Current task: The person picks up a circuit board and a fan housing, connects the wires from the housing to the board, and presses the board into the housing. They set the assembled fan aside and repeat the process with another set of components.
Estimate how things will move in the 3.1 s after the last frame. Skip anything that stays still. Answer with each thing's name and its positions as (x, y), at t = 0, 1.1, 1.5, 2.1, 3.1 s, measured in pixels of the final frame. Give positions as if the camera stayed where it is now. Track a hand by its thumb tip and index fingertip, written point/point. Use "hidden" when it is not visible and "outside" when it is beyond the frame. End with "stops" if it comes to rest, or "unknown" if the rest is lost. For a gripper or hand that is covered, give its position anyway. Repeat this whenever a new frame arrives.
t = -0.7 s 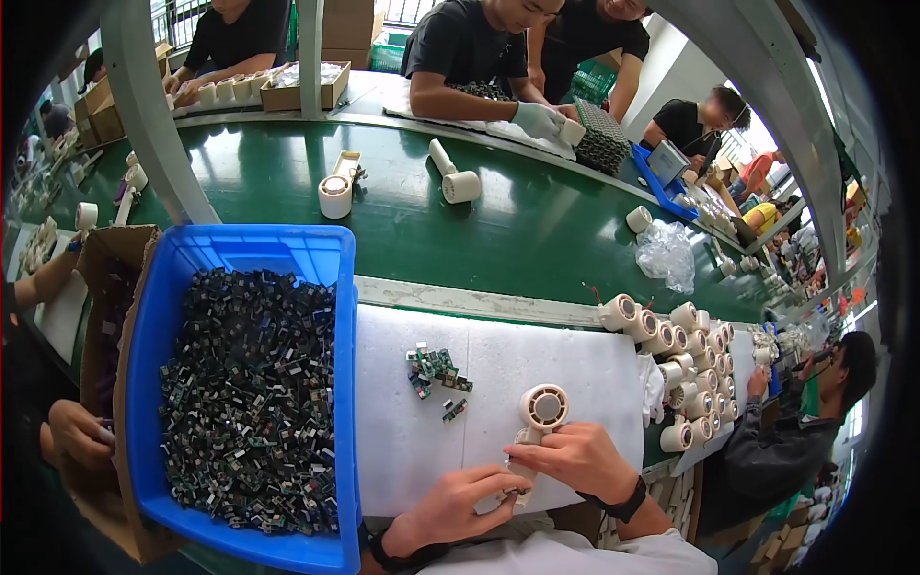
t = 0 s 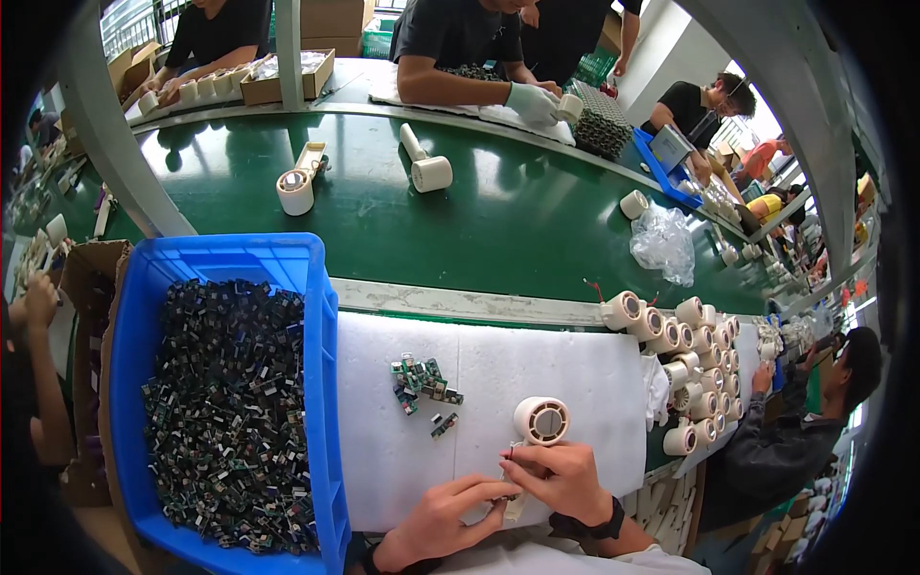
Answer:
small green circuit board: (510, 494) (490, 453) (488, 459) (502, 450) (509, 466)
left hand: (502, 509)/(516, 493) (485, 464)/(489, 440) (482, 471)/(488, 451) (492, 463)/(497, 441) (492, 478)/(507, 460)

